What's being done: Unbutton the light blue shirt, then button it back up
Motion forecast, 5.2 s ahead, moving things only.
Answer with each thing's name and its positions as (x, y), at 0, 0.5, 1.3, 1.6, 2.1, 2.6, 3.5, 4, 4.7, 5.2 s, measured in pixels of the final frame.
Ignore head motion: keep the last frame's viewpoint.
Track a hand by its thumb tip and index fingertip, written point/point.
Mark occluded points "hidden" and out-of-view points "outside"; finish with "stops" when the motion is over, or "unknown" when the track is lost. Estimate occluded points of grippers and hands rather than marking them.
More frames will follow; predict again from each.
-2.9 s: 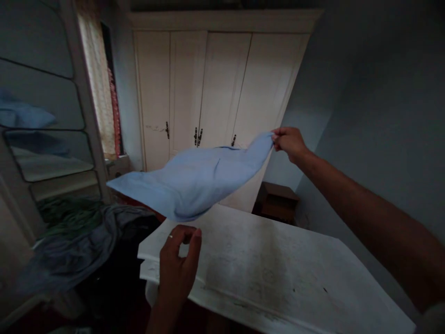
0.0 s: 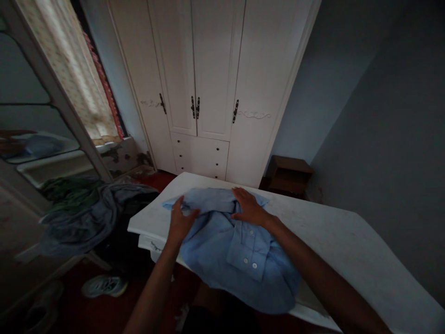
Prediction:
light blue button-up shirt: (229, 250) (231, 248) (232, 238) (232, 240) (235, 234) (237, 238) stops
left hand: (190, 206)/(176, 197) (203, 188)/(204, 190) (229, 181)/(228, 173) (230, 201)/(229, 186) (227, 185)/(228, 184) (230, 192)/(230, 190) (231, 192)/(230, 191) (229, 192)/(230, 192) (233, 194)/(232, 192) (231, 194)/(233, 194)
right hand: (228, 215)/(226, 191) (234, 188)/(228, 186) (239, 178)/(238, 178) (238, 180)/(239, 185) (242, 181)/(238, 179) (234, 188)/(234, 190) (233, 190)/(231, 190) stops

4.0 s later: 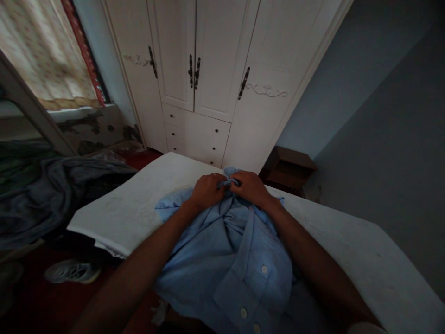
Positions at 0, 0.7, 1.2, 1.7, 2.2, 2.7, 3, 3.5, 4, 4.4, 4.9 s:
left hand: (227, 185)/(227, 185) (232, 189)/(230, 186) (229, 189)/(231, 189) (223, 189)/(223, 191) (227, 191)/(226, 191) (223, 192)/(225, 192) (224, 194)/(225, 193) (224, 192)/(222, 194) (225, 189)/(227, 182) (224, 179)/(222, 182) (224, 177)/(222, 176)
right hand: (232, 183)/(231, 186) (232, 185)/(231, 187) (232, 186)/(229, 187) (229, 188)/(223, 187) (228, 185)/(223, 185) (226, 189)/(222, 186) (227, 188)/(222, 187) (231, 182)/(230, 184) (233, 173)/(234, 171) (222, 185)/(230, 187) (230, 181)/(230, 182)

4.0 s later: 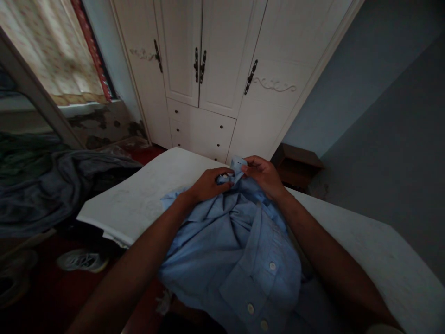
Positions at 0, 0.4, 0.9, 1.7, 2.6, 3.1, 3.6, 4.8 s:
left hand: (232, 184)/(233, 177) (230, 174)/(229, 177) (231, 172)/(228, 171) (231, 179)/(228, 184) (230, 183)/(229, 187) (230, 187)/(225, 189) (231, 188)/(227, 189) (232, 185)/(229, 186)
right hand: (240, 167)/(241, 166) (229, 180)/(236, 182) (237, 176)/(236, 177) (235, 181)/(234, 180) (235, 179)/(232, 181) (234, 183)/(232, 185) (235, 183)/(233, 185) (230, 188)/(240, 163)

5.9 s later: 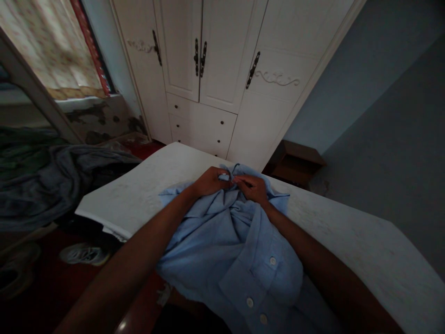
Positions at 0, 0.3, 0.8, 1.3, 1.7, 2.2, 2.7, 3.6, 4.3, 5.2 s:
left hand: (232, 184)/(230, 185) (232, 183)/(233, 182) (221, 167)/(226, 155) (232, 189)/(231, 180) (231, 188)/(231, 177) (226, 175)/(230, 173) (217, 174)/(229, 168) (228, 180)/(230, 181) (235, 180)/(230, 182) (232, 182)/(230, 185)
right hand: (235, 180)/(231, 182) (239, 177)/(239, 180) (246, 171)/(245, 172) (235, 179)/(241, 167) (233, 181)/(234, 172) (227, 185)/(238, 190) (240, 180)/(247, 188) (236, 171)/(245, 178) (239, 177)/(236, 181) (232, 182)/(231, 181)

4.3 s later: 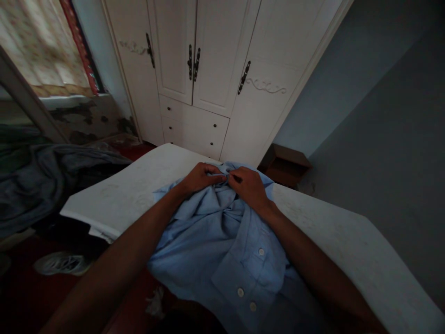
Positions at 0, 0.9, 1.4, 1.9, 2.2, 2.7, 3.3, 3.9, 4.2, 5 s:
left hand: (227, 179)/(222, 181) (224, 181)/(222, 184) (222, 182)/(222, 186) (219, 185)/(222, 189) (219, 186)/(220, 192) (221, 183)/(223, 186) (220, 184)/(221, 187) (227, 186)/(224, 183) (222, 183)/(221, 185) (218, 186)/(221, 188)
right hand: (230, 176)/(228, 180) (224, 181)/(223, 180) (227, 181)/(227, 188) (225, 185)/(225, 191) (225, 186)/(224, 191) (224, 183)/(224, 183) (226, 185)/(226, 189) (228, 184)/(235, 191) (227, 183)/(235, 191) (225, 188)/(227, 193)

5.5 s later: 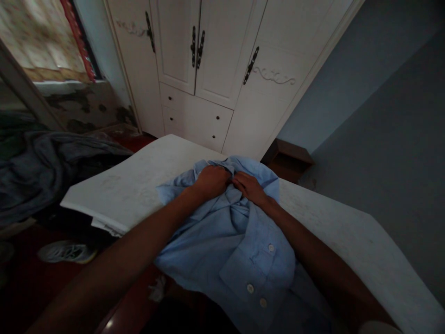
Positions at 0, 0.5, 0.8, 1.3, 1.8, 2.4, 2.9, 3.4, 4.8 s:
light blue button-up shirt: (232, 236) (230, 235) (229, 235) (229, 235) (230, 237) (230, 236) (228, 237) (226, 244) (229, 241)
left hand: (230, 180)/(225, 181) (229, 180)/(224, 183) (228, 180)/(223, 184) (232, 174)/(231, 172) (228, 200)/(236, 178) (242, 180)/(238, 176) (239, 176)/(234, 175) (242, 167)/(235, 169) (246, 178)/(241, 175)
right hand: (232, 181)/(233, 187) (231, 181)/(233, 188) (230, 179)/(231, 186) (242, 164)/(244, 174) (258, 144)/(256, 157) (256, 148)/(254, 154) (230, 184)/(242, 180) (239, 217)/(242, 207) (241, 179)/(243, 184)

